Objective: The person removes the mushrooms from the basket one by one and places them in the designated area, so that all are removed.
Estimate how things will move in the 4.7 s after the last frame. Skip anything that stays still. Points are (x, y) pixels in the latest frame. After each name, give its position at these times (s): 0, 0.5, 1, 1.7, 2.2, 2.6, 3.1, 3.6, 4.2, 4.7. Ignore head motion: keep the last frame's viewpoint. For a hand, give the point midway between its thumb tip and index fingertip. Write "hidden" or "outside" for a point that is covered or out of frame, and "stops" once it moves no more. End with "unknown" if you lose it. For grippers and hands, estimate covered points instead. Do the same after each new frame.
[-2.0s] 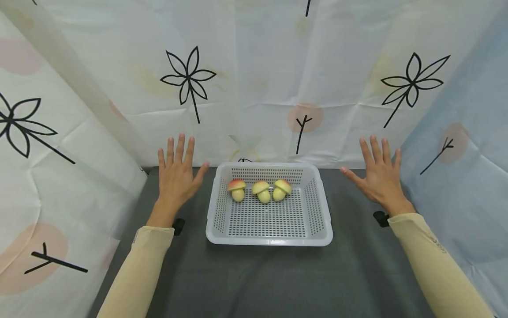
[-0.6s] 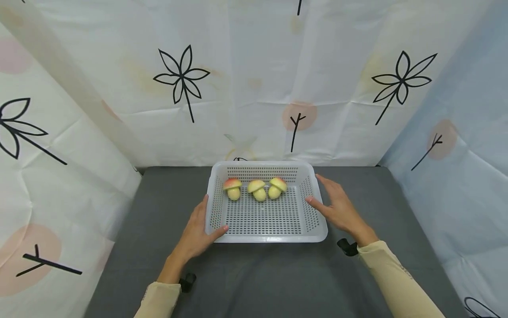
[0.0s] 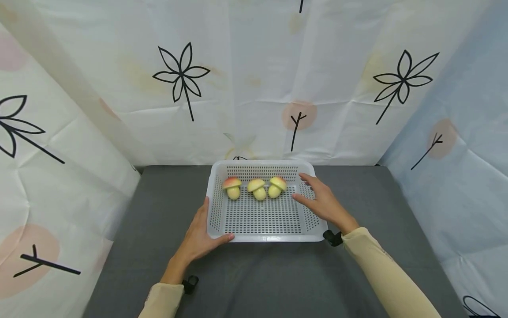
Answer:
yellow toy mushroom with red-tinted cap: (276, 186) (276, 186) (276, 186) (275, 185) (273, 186) (272, 186) (274, 180) (279, 176) (296, 174) (316, 172)
right hand: (295, 185) (281, 180) (277, 182) (273, 185) (269, 188) (269, 188) (271, 181) (276, 177) (292, 175) (313, 173)

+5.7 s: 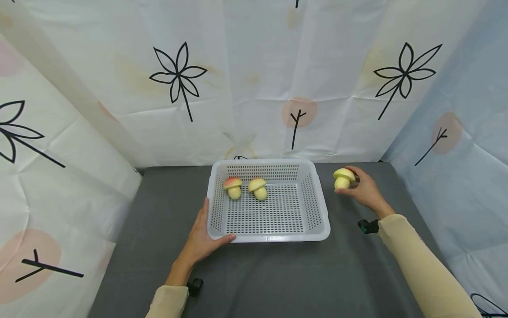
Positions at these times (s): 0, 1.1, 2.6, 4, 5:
yellow toy mushroom with red-tinted cap: (343, 178) (335, 184) stops
right hand: (342, 179) (335, 186) (337, 183) (307, 168) (269, 177)

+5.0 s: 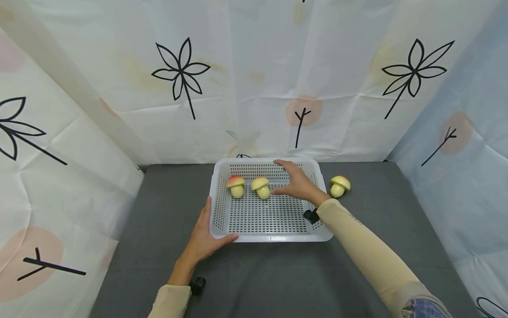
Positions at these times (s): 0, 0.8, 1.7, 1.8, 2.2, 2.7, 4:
yellow toy mushroom: (261, 187) (261, 187) (260, 189) (259, 189) (259, 188) (258, 188) (281, 174)
right hand: (272, 177) (262, 185) (257, 190) (257, 190) (256, 191) (256, 190) (280, 176)

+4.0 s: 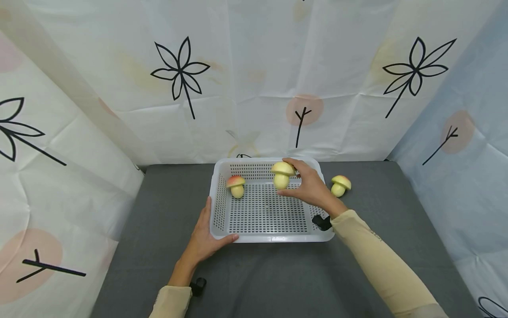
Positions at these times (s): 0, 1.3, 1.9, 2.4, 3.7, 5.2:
yellow toy mushroom: (282, 174) (346, 168) (362, 175) (363, 183) (362, 187) (361, 188)
right hand: (280, 176) (345, 169) (361, 177) (362, 185) (364, 185) (303, 170)

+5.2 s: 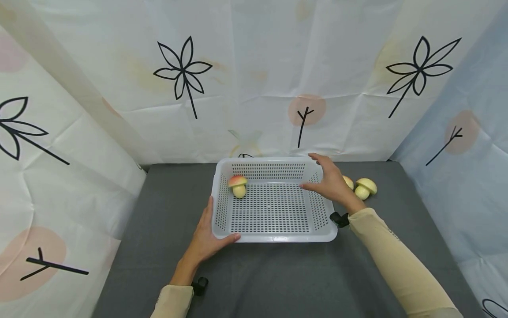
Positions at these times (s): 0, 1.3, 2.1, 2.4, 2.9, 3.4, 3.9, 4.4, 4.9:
yellow toy mushroom with red cap: (238, 185) (238, 185) (237, 185) (237, 185) (236, 192) (236, 193) (238, 186) (260, 178) (292, 174)
right hand: (305, 170) (249, 182) (234, 187) (233, 187) (232, 193) (232, 195) (233, 189) (255, 182) (287, 175)

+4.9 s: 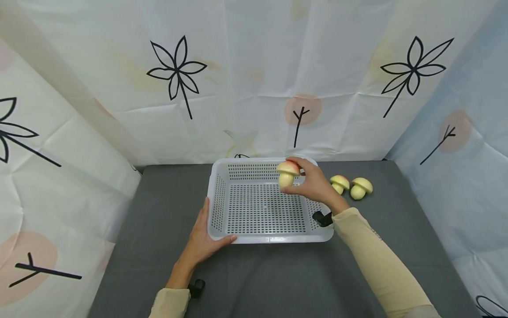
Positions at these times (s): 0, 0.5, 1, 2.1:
yellow toy mushroom with red cap: (287, 174) (327, 172) (362, 173) (384, 190)
right hand: (283, 175) (323, 173) (360, 173) (385, 188)

